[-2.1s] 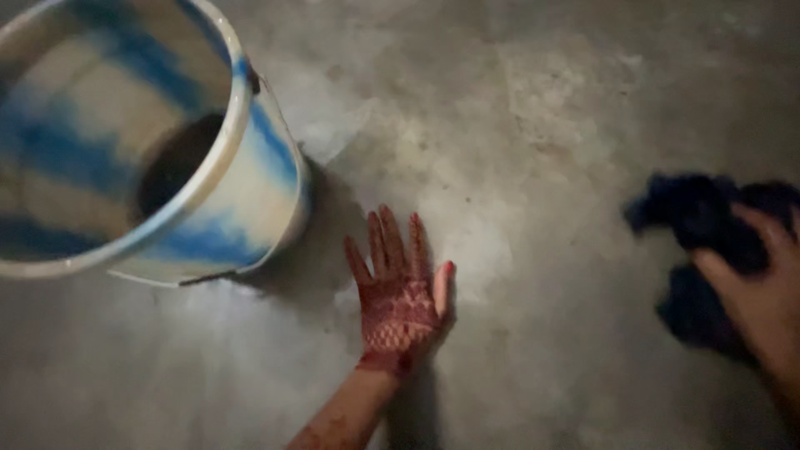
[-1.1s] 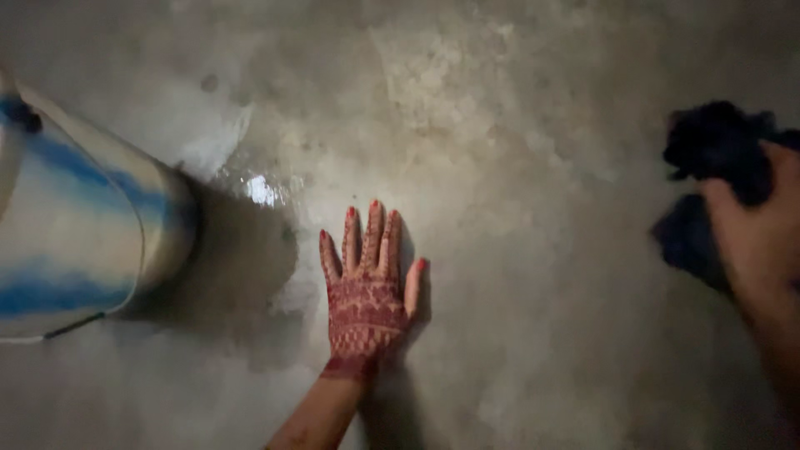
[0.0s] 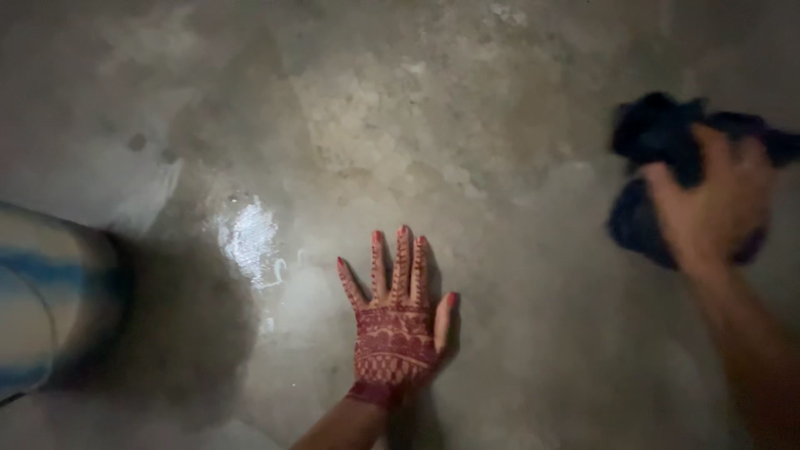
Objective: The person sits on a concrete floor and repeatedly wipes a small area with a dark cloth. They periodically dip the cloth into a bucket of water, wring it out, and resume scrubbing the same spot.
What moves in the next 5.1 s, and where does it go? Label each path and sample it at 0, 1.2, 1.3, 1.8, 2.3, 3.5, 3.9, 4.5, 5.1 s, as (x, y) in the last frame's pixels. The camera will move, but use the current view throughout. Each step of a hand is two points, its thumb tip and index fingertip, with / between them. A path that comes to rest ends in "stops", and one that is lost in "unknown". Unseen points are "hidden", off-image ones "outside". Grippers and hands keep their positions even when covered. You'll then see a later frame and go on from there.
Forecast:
dark navy cloth: (675, 169) outside outside (108, 353) (122, 414) outside outside outside outside
left hand: (451, 293)/(416, 234) outside outside outside outside unknown

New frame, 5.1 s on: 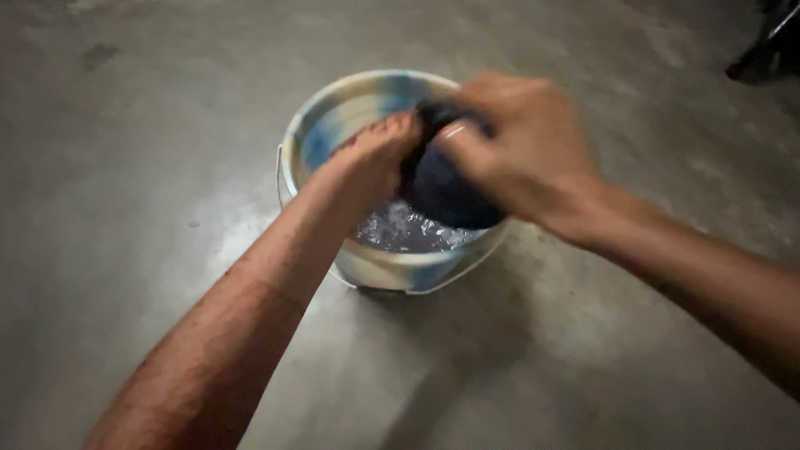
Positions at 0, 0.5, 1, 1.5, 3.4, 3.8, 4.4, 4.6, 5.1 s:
dark navy cloth: (448, 175) (649, 241) (602, 295) (602, 295) (694, 210) (662, 214) (568, 216) (522, 211) (593, 241)
cream and blue plastic bucket: (394, 188) (394, 188) (394, 188) (460, 168) (294, 180) stops
left hand: (421, 181)/(437, 124) (637, 127)/(615, 128) (649, 145)/(582, 137) (454, 241)/(441, 211) (656, 166)/(646, 148) (603, 247)/(647, 195) (473, 216)/(463, 192) (467, 206)/(460, 190) (467, 217)/(457, 196)
right hand: (456, 137)/(455, 120) (735, 247)/(733, 238) (740, 280)/(718, 276) (485, 230)/(477, 195) (751, 173)/(751, 172) (721, 232)/(707, 223) (534, 206)/(564, 186) (477, 222)/(485, 198) (588, 272)/(587, 247)

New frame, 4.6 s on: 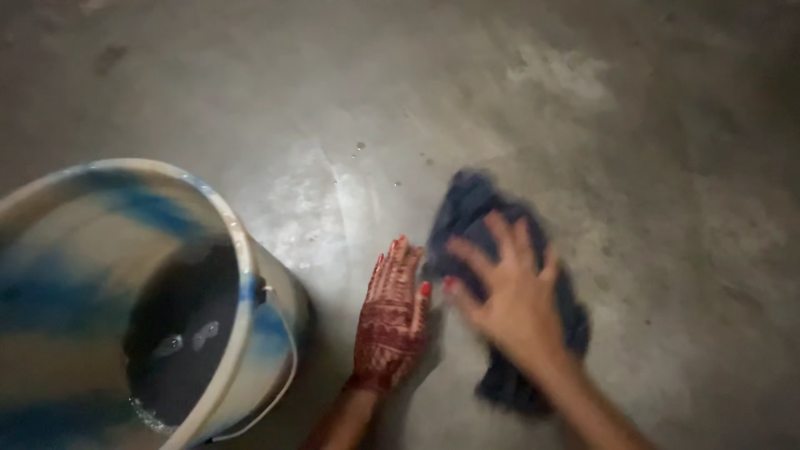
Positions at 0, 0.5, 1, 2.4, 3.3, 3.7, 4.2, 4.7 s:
dark navy cloth: (506, 288) (638, 315) (458, 303) (626, 375) (575, 258) (717, 305) (583, 256) (647, 205)
left hand: (419, 281)/(413, 245) (422, 297)/(408, 256) (375, 276)/(348, 238) (469, 266)/(475, 245) (474, 261)/(462, 229) (482, 272)/(473, 232) (475, 279)/(466, 238) (414, 293)/(398, 251)
right hand: (446, 289)/(458, 244) (635, 337)/(632, 297) (413, 338)/(399, 308) (549, 370)/(532, 336) (501, 252)/(492, 225) (687, 333)/(681, 302) (505, 258)/(497, 230) (636, 212)/(639, 183)

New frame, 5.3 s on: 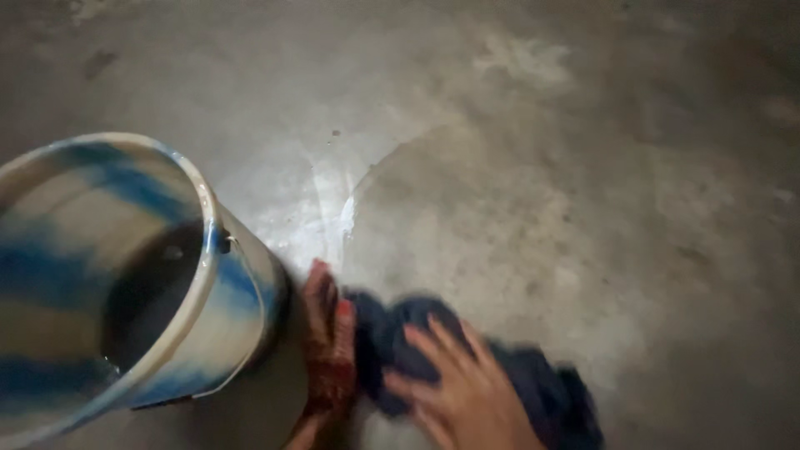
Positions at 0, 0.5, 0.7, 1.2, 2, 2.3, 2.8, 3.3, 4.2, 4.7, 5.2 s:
dark navy cloth: (456, 369) (600, 250) (712, 277) (507, 335) (723, 352) (547, 339) (761, 309) (709, 163) (522, 345) outside (291, 416)
left hand: (344, 298)/(320, 263) (393, 305)/(371, 257) (404, 313)/(387, 264) (439, 298)/(415, 253) (458, 287)/(429, 248) (452, 285)/(440, 250) (496, 298)/(428, 233) (501, 306)/(439, 244) (219, 388)/(175, 318) outside (6, 359)/(67, 345)
right hand: (421, 412)/(396, 383) (544, 211)/(541, 187) (688, 247)/(700, 225) (456, 348)/(444, 321) (651, 408)/(695, 343) (489, 367)/(486, 316) (728, 321)/(748, 283) (671, 154)/(680, 131) (538, 264)/(541, 234) (56, 426)/(75, 371) outside/(263, 434)

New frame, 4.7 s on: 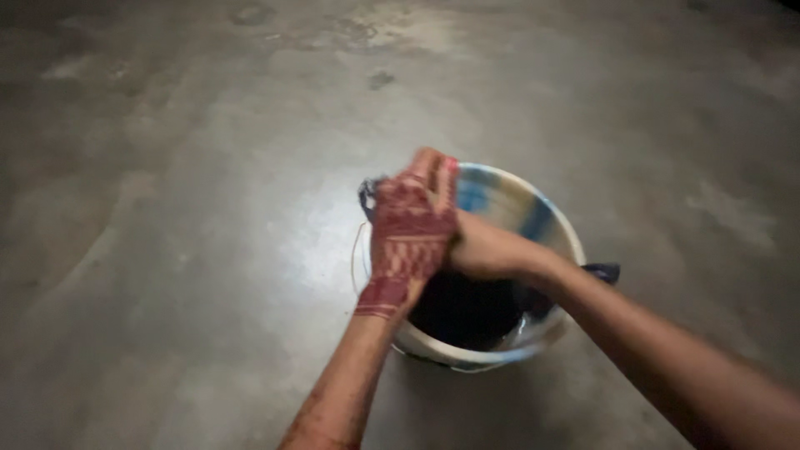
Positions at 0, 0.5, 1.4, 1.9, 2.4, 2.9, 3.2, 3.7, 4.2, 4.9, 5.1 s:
dark navy cloth: (469, 304) (464, 343) (472, 295) (540, 157) (486, 243) (495, 240) (447, 236) (431, 254) (475, 229) outside outside
left hand: (446, 180)/(447, 160) (451, 210)/(446, 220) (452, 200)/(462, 167) (500, 306)/(482, 248) (477, 225)/(454, 163) (464, 226)/(478, 194) (384, 197)/(425, 185) (418, 211)/(466, 218) (444, 159)/(464, 169) outside outside/(787, 237)
right hand: (424, 257)/(419, 238) (439, 363)/(430, 350) (504, 247)/(478, 242) (629, 75)/(620, 77) (533, 204)/(504, 226) (517, 209)/(479, 211) (485, 182)/(463, 186) (416, 260)/(422, 259) (490, 243)/(483, 242) outside outside

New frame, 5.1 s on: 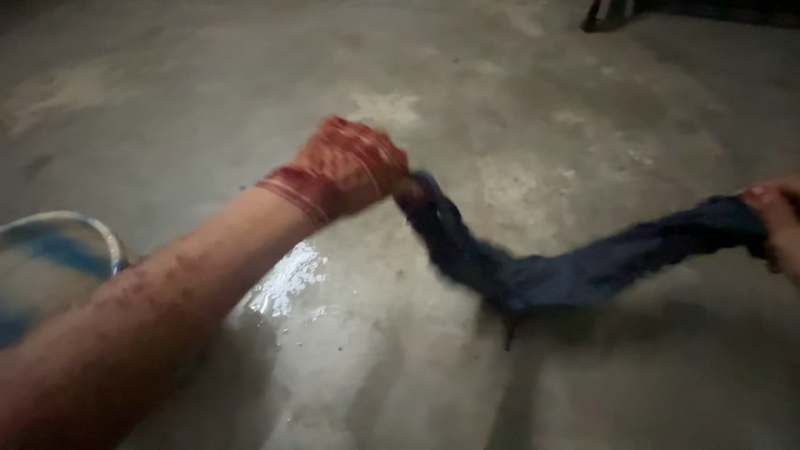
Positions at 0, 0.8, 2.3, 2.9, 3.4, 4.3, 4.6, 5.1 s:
dark navy cloth: (550, 273) (537, 261) (372, 281) (576, 280) (518, 257) (541, 258) (625, 320) (551, 240)
left hand: (422, 191)/(393, 180) (413, 274)/(390, 241) (279, 248)/(266, 223) (452, 274)/(434, 238) (442, 263)/(423, 231) (473, 251)/(458, 231) (475, 256)/(464, 230) (482, 262)/(462, 236)
right hand: (727, 197)/(722, 203) (551, 247)/(583, 214) (373, 313)/(330, 299) (564, 320)/(559, 288) (495, 253)/(487, 228) (507, 264)/(514, 234) (616, 345)/(620, 308) (523, 243)/(533, 213)

